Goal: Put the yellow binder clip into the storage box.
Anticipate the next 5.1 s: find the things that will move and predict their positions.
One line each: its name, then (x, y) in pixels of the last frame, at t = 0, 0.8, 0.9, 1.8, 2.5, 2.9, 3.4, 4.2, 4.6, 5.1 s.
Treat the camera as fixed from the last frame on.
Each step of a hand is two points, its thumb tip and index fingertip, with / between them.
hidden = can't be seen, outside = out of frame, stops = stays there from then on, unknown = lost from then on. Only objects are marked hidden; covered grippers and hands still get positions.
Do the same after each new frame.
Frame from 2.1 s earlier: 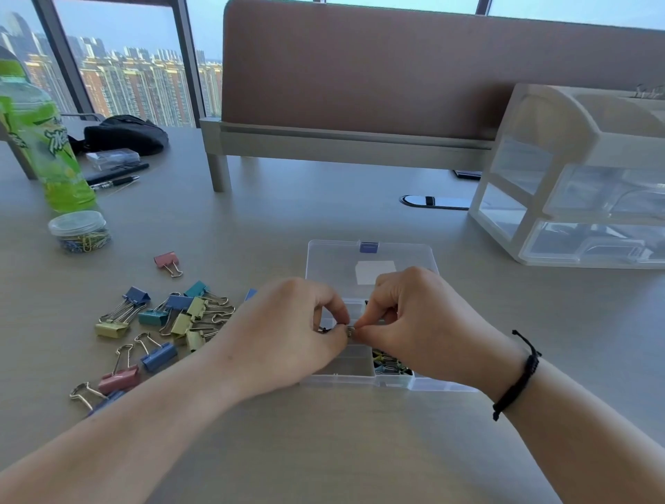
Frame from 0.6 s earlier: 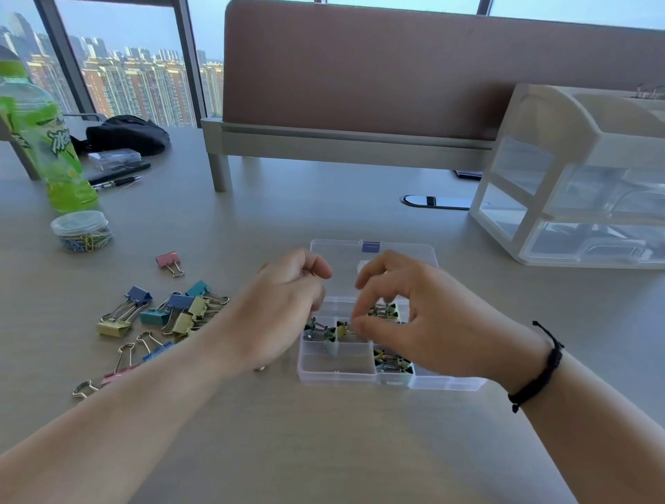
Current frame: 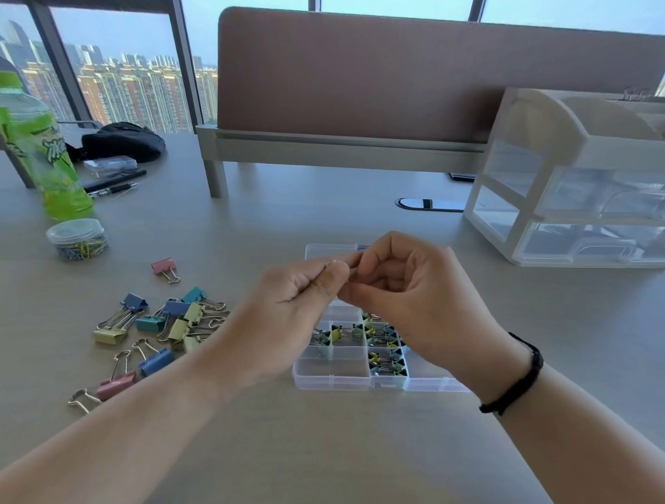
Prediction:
small yellow binder clip: hidden (347, 319) (349, 333) (350, 339) stops
small pink binder clip: hidden hidden hidden hidden hidden hidden (340, 313) (340, 338) (337, 341) (331, 343)
left hand: (344, 262)/(377, 252) (343, 273)/(353, 249) (342, 283)/(351, 275) (338, 304)/(348, 311) (310, 295)/(335, 268) (331, 270)/(344, 250) (314, 282)/(340, 254) (347, 332)/(338, 332) (346, 333)/(342, 331) (339, 332)/(343, 326)
right hand: (340, 294)/(360, 283) (355, 312)/(348, 316) (356, 325)/(344, 329) (355, 331)/(337, 336) (325, 316)/(324, 300) (325, 291)/(334, 300) (348, 305)/(358, 316) (347, 339)/(345, 346) (343, 355)/(332, 350) (320, 361)/(323, 356)

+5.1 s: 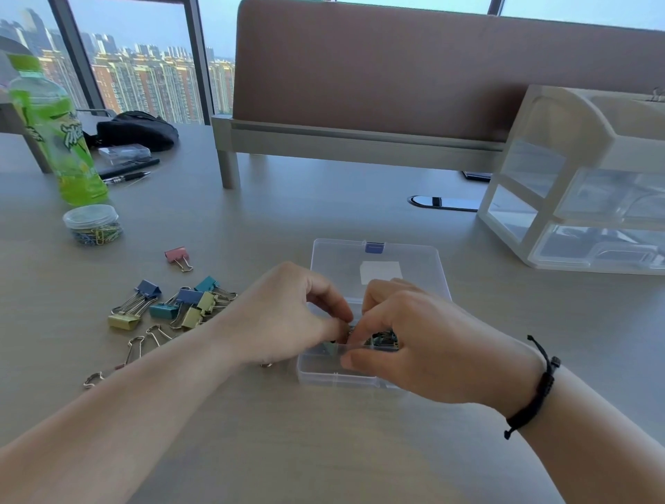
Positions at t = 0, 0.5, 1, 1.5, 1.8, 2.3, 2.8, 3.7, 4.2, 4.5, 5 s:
small binder clip: hidden hidden hidden (345, 286) (351, 292) (361, 303) (354, 335) (360, 332) (360, 332) hidden hidden
left hand: (353, 326)/(358, 320) (358, 320)/(357, 311) (295, 303)/(317, 261) (350, 298)/(357, 267) (361, 306)/(373, 246) (356, 302)/(361, 299) (348, 329)/(356, 330) (352, 345)/(359, 316) (315, 266)/(319, 256) (160, 249)/(178, 247) (210, 297)/(205, 257)
right hand: (335, 355)/(336, 350) (358, 341)/(348, 345) (374, 306)/(360, 311) (358, 302)/(340, 282) (351, 314)/(341, 309) (362, 310)/(365, 302) (365, 332)/(361, 336) (373, 327)/(355, 317) (398, 291)/(378, 292) (275, 325)/(267, 305) (255, 297)/(234, 289)

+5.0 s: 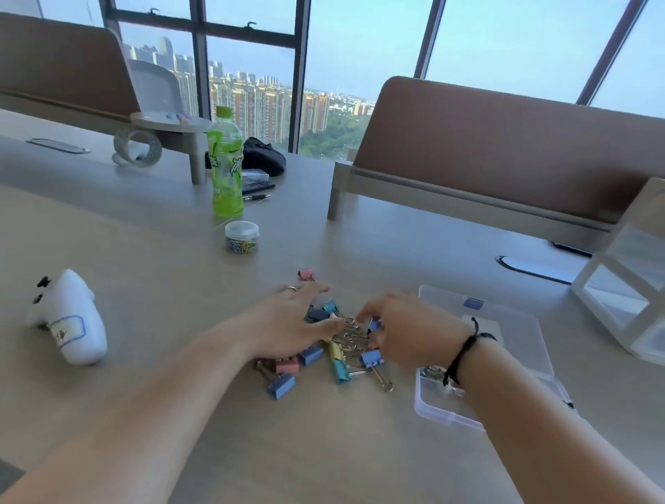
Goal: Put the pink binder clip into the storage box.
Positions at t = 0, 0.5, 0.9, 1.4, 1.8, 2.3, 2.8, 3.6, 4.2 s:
blue binder clip: (374, 325) (378, 342) (425, 307) (440, 348) (441, 352) stops
pink binder clip: (385, 348) (385, 348) (380, 365) (410, 389) (412, 391) (468, 318) (454, 355) (468, 364) hidden
left hand: (344, 319)/(333, 283) (350, 331)/(355, 318) (380, 359)/(379, 346) (414, 388)/(421, 373) (413, 399)/(421, 386) (477, 336)/(482, 321) (455, 364)/(456, 332) (460, 367)/(452, 362) (444, 350)/(448, 345)
right hand: (376, 327)/(354, 315) (379, 345)/(362, 347) (423, 310)/(422, 294) (435, 347)/(429, 336) (437, 343)/(430, 349) (476, 319)/(472, 315) (465, 340)/(468, 338) (473, 346)/(458, 346) (480, 355)/(462, 365)

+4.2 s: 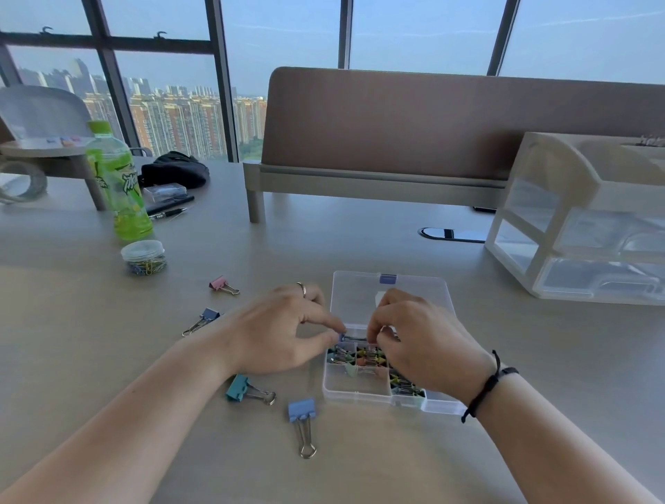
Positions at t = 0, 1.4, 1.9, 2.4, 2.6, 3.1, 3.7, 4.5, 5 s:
teal binder clip: (238, 388) (238, 388) (251, 370) (333, 325) (344, 334) (345, 335) (339, 336) hidden hidden
blue binder clip: (301, 409) (301, 409) (303, 402) (385, 286) (387, 304) (384, 315) (370, 335) stops
left hand: (341, 332)/(351, 325) (245, 389)/(273, 361) (237, 381)/(263, 364) (334, 334)/(337, 328) (348, 335)/(351, 333) (344, 336)/(344, 339) (354, 351)/(356, 329) (355, 350)/(349, 342) (358, 353)/(356, 341)
right hand: (382, 328)/(368, 342) (324, 393)/(262, 402) (300, 410)/(274, 403) (379, 295)/(376, 273) (376, 305)/(378, 297) (373, 317)/(376, 311) (361, 333)/(367, 332) (375, 331)/(368, 337) (379, 334)/(369, 341)

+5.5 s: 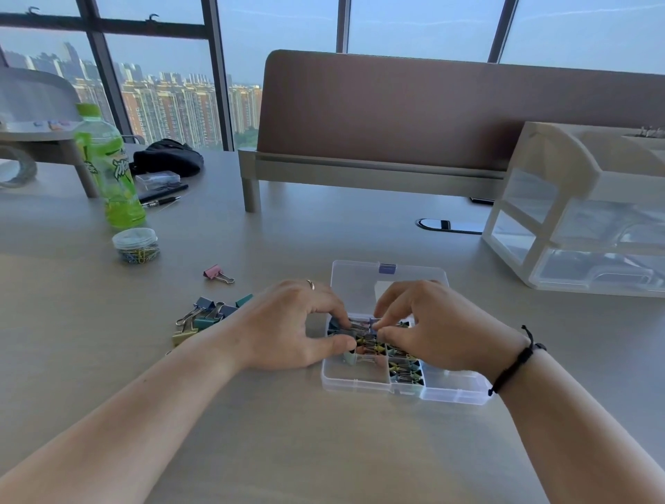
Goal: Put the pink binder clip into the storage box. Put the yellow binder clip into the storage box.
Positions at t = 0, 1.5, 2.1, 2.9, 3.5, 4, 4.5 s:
yellow binder clip: hidden hidden hidden (239, 319) (244, 324) (247, 319) (251, 310)
bunch of coloured binder clips: (216, 313) hidden hidden (219, 317) (224, 323) (230, 319) (233, 318)
left hand: (356, 339)/(353, 326) (343, 333)/(349, 324) (344, 322)/(347, 307) (213, 338)/(231, 314) (213, 344)/(226, 311) (218, 328)/(228, 324) (218, 325)/(226, 315)
right hand: (374, 326)/(372, 335) (373, 320)/(360, 323) (379, 307)/(361, 310) (236, 333)/(229, 302) (211, 351)/(213, 309) (225, 334)/(236, 309) (231, 329)/(242, 306)

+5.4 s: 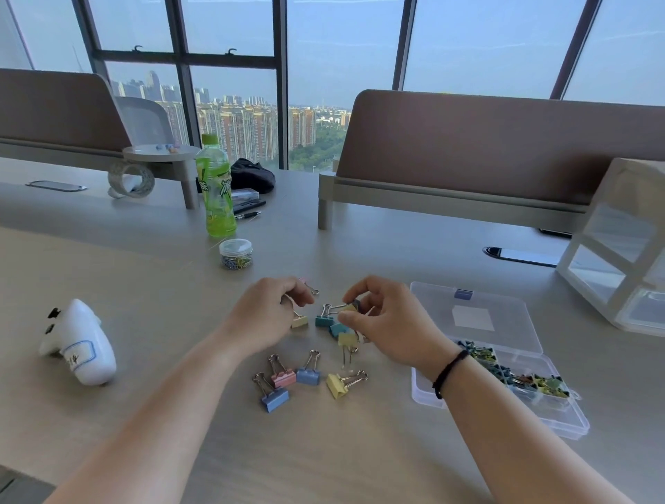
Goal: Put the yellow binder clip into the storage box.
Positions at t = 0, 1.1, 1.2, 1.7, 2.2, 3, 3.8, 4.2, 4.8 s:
yellow binder clip: (298, 322) hidden hidden hidden (490, 332) (490, 333) (512, 343) (519, 323) (540, 336)
yellow binder clip: (357, 306) (544, 364) (543, 362) (551, 347) (542, 354) hidden hidden (516, 360) hidden
left hand: (282, 297)/(311, 303) (342, 309)/(333, 314) (368, 297)/(359, 302) (520, 333)/(518, 329) (503, 342)/(510, 333) (502, 338)/(508, 327) (525, 356)/(525, 336) (519, 336)/(522, 313) (530, 345)/(555, 305)
right hand: (338, 314)/(345, 305) (526, 345)/(530, 357) (523, 344)/(526, 356) (538, 339)/(552, 339) (525, 338)/(549, 355) (511, 342)/(513, 346) (528, 340)/(528, 339) (539, 336)/(535, 324) (525, 342)/(540, 341)

